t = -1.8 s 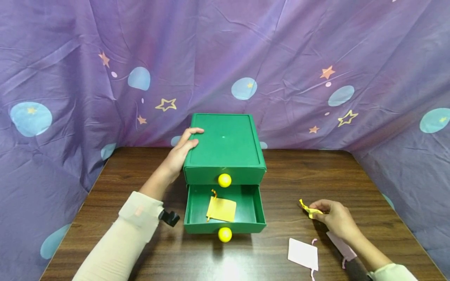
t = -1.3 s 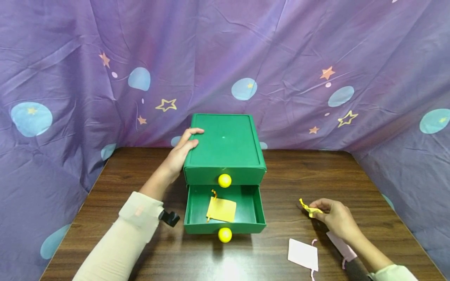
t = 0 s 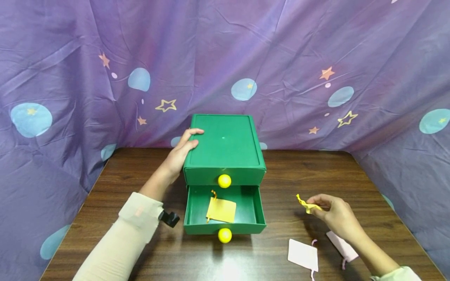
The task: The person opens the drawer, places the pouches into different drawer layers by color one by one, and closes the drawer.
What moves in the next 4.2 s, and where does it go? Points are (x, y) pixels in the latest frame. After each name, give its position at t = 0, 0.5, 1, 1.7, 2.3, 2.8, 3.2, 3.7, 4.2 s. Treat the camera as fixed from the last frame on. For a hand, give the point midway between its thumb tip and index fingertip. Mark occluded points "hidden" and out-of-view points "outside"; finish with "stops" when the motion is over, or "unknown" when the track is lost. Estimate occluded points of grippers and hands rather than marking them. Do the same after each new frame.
yellow drawstring pouch: (311, 207) (310, 204) (306, 203) (301, 201) (295, 202) (288, 201) (279, 200) (264, 200) (250, 203)
right hand: (313, 206) (311, 203) (306, 201) (301, 201) (295, 201) (288, 201) (278, 200) (263, 200) (250, 202)

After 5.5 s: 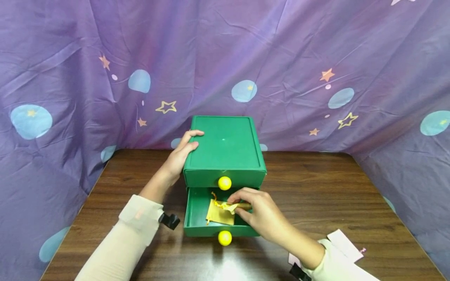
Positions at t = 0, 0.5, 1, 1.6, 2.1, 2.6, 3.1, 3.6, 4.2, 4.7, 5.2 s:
right hand: (238, 206) (237, 206) (235, 206) (235, 206) (235, 208) (234, 212) (234, 221) (231, 231) (228, 242) (229, 239) (230, 237)

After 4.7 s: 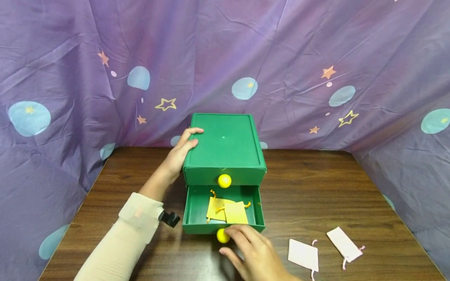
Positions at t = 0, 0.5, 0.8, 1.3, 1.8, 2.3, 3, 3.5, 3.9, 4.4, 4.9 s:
green drawer with yellow knob: (224, 212) (223, 213) (224, 212) (224, 211) (224, 210) (223, 208) (223, 204) (223, 202) (223, 200) (223, 197) (222, 194)
right hand: (229, 238) (230, 235) (229, 235) (230, 232) (229, 228) (229, 224) (229, 217) (229, 212) (230, 209) (230, 205) (230, 200)

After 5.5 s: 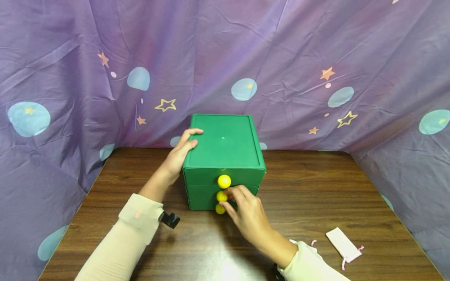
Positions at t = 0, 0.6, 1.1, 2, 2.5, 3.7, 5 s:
right hand: (229, 197) (230, 197) (231, 198) (231, 206) (228, 208) (226, 209) (226, 212)

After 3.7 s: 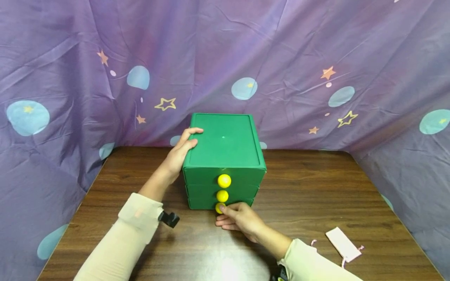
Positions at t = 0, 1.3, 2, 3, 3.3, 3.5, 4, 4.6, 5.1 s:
green drawer with yellow knob: (221, 204) (221, 206) (221, 207) (221, 211) (220, 212) (220, 213) (221, 216) (221, 219) (221, 222)
right hand: (226, 209) (226, 211) (225, 214) (225, 222) (225, 225) (225, 227) (225, 235) (225, 242) (225, 247)

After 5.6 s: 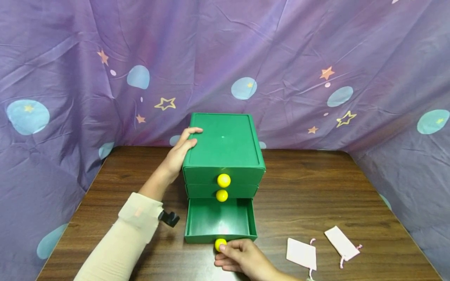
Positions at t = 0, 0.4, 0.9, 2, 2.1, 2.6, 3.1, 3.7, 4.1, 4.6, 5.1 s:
right hand: (225, 247) (225, 249) (231, 253) (240, 256) (241, 256) (248, 254) (254, 252) (262, 252) (267, 251) (276, 249) (285, 247)

